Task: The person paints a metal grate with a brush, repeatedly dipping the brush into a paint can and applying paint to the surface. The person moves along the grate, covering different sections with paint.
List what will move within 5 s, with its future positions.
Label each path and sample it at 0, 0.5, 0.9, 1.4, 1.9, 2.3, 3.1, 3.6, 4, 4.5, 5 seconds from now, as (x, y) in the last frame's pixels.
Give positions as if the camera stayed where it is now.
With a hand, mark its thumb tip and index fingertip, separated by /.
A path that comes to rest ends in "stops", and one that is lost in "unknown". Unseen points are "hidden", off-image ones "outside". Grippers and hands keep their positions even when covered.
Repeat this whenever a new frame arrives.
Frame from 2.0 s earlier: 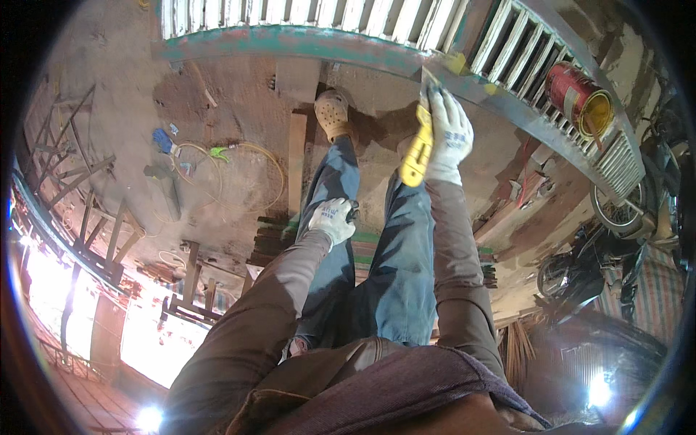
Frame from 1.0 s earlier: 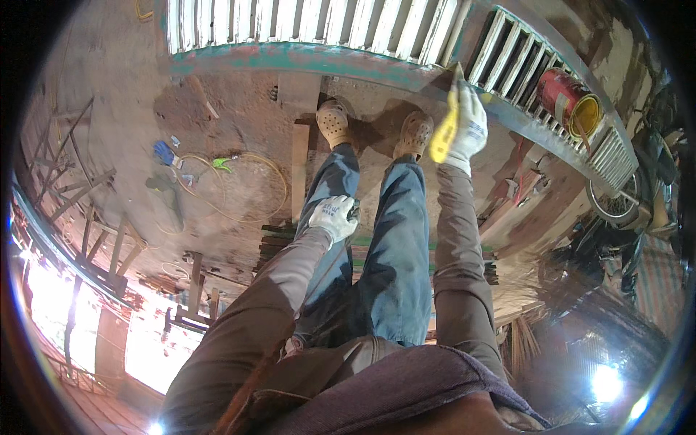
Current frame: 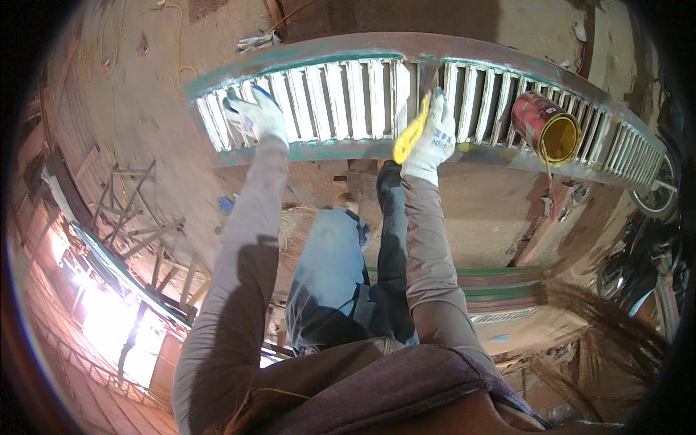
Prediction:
yellow-handled putty knife: (419, 122) (395, 98) (424, 97) (399, 98) (456, 225) (473, 238) (399, 242) (353, 267) (337, 232) (285, 173) (274, 163)
red paint can with yellow rim: (546, 128) (546, 128) (546, 128) (546, 128) (546, 128) (556, 138) (241, 127) (227, 135) stops
wooden stir stick: (547, 163) (547, 163) (547, 163) (547, 163) (547, 163) (547, 163) (217, 167) (208, 170) (202, 144) (167, 190) (190, 174)
left hand: (256, 88)/(229, 93) (247, 70)/(226, 86) (248, 68)/(228, 84) (247, 69)/(226, 82) (479, 112)/(467, 81) (556, 123)/(524, 93) (230, 131)/(223, 109) (240, 163)/(244, 146) (220, 112)/(228, 110) (167, 173)/(176, 158) (207, 204)/(206, 194)
right hand: (423, 111)/(438, 94) (410, 89)/(422, 76) (431, 93)/(442, 80) (412, 99)/(427, 79) (445, 211)/(452, 207) (458, 229)/(460, 219) (386, 228)/(382, 223) (335, 252)/(342, 244) (315, 223)/(323, 211) (264, 166)/(272, 156) (252, 155)/(264, 147)

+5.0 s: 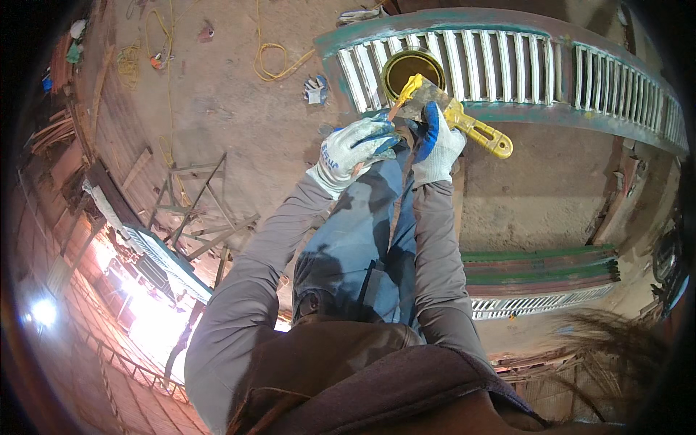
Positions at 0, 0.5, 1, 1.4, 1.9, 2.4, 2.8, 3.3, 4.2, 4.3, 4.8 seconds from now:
yellow-handled putty knife: (457, 116) (456, 122) (514, 187) (568, 156) (527, 144) (535, 131) (462, 154) (503, 150) (419, 141) (413, 151) (449, 153)
left hand: (385, 154)/(392, 139) (385, 134)/(396, 119) (385, 110)/(354, 71) (352, 92)/(319, 84) (331, 79)/(334, 83) (327, 82)/(332, 84) (359, 78)/(357, 82) (363, 72)/(365, 81) (354, 73)/(354, 81) (369, 74)/(364, 81) (370, 77)/(340, 82)
right hand: (435, 105)/(440, 100) (426, 120)/(434, 108) (490, 185)/(497, 170) (561, 147)/(566, 142) (531, 136)/(534, 124) (538, 127)/(540, 111) (462, 144)/(461, 133) (511, 135)/(508, 122) (428, 132)/(427, 117) (416, 142)/(414, 132) (455, 140)/(448, 128)

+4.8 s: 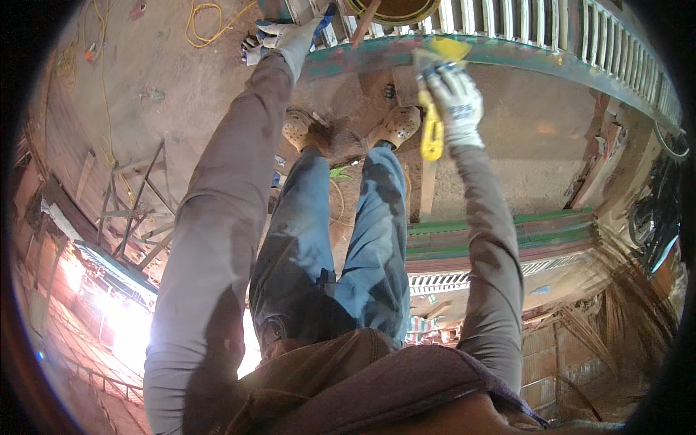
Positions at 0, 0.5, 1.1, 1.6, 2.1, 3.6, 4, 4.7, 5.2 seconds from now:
yellow-handled putty knife: (428, 107) (444, 92) (383, 118) (418, 112) (358, 120) (386, 104) (348, 101) (350, 99) (388, 132)
left hand: (321, 18)/(284, 31) (338, 7)/(270, 28) unknown
right hand: (436, 90)/(427, 75) (454, 80)/(458, 60) (388, 89)/(382, 74) (419, 90)/(423, 73) (359, 99)/(356, 83) (385, 80)/(372, 62) (354, 81)/(337, 64) (352, 74)/(335, 60) (384, 117)/(382, 103)

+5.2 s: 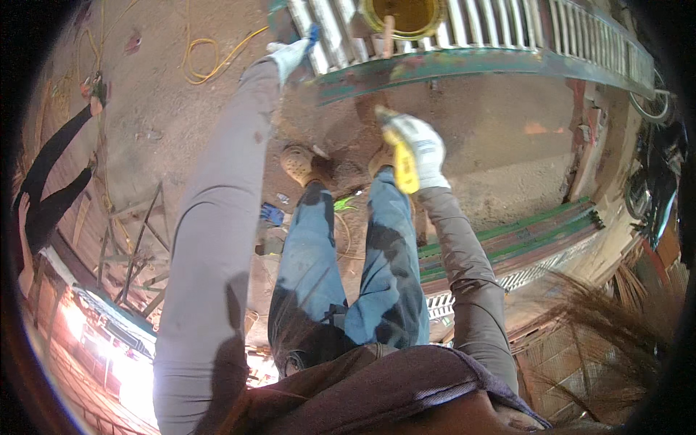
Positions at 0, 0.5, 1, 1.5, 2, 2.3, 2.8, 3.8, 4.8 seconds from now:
yellow-handled putty knife: (399, 150) (549, 92) (399, 113) (328, 116) (280, 146) (320, 137) (292, 119) (284, 110) (215, 68)
left hand: (324, 30)/(287, 48) (298, 33)/(265, 52) (309, 35)/(270, 47) (238, 150)/(247, 145) (201, 184)/(208, 181) (212, 164)/(210, 147) (177, 153)/(176, 143) (149, 124)/(146, 122) (147, 121)/(145, 119)
right hand: (394, 136)/(391, 123) (546, 82)/(545, 71) (411, 104)/(412, 84) (335, 105)/(341, 88) (290, 137)/(293, 120) (325, 122)/(335, 107) (312, 106)/(321, 90) (295, 106)/(310, 95) (237, 65)/(245, 49)

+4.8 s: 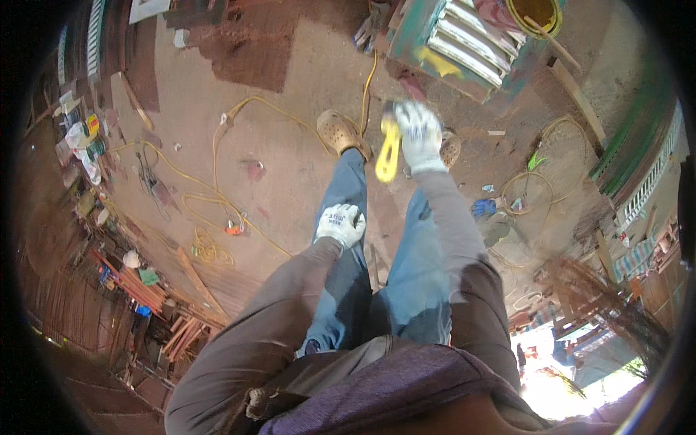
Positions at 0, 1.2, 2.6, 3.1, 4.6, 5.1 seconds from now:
yellow-handled putty knife: (389, 139) (377, 102) (325, 73) (361, 31) outside outside
left hand: (361, 218)/(355, 218) (342, 204)/(338, 203) (233, 35)/(231, 32) (214, 16)/(214, 13) outside outside
right hand: (406, 124)/(399, 107) (391, 92)/(393, 78) (338, 54)/(360, 45) (379, 39)/(401, 32) outside outside

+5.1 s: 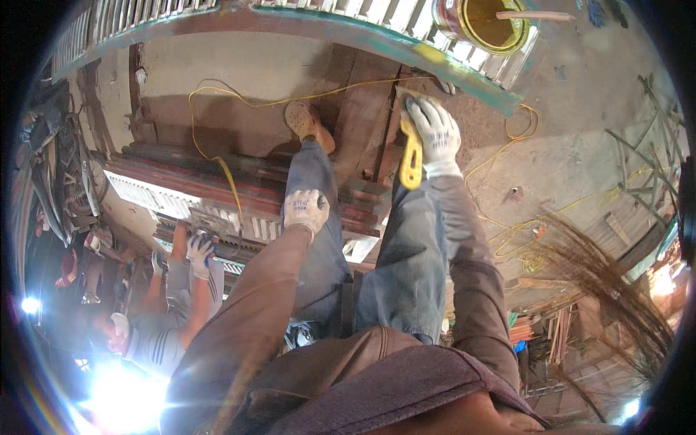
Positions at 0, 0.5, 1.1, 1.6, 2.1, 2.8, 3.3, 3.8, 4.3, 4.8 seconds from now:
yellow-handled putty knife: (410, 138) (436, 105) (478, 132) (506, 150) (466, 134) (392, 112) (387, 120) (418, 81) (406, 80) (373, 68)
left hand: (323, 201)/(316, 201) (325, 203)/(318, 204) (324, 202)/(317, 203) (338, 202)/(333, 205) (343, 195)/(338, 194) (324, 201)/(319, 200) stops
right hand: (419, 122)/(411, 105) (445, 81)/(438, 64) (481, 117)/(481, 98) (499, 126)/(502, 111) (378, 67)/(371, 53) (398, 96)/(389, 73) (397, 103)/(389, 83) (421, 64)/(409, 43) (405, 66)/(398, 40) (377, 50)/(364, 27)

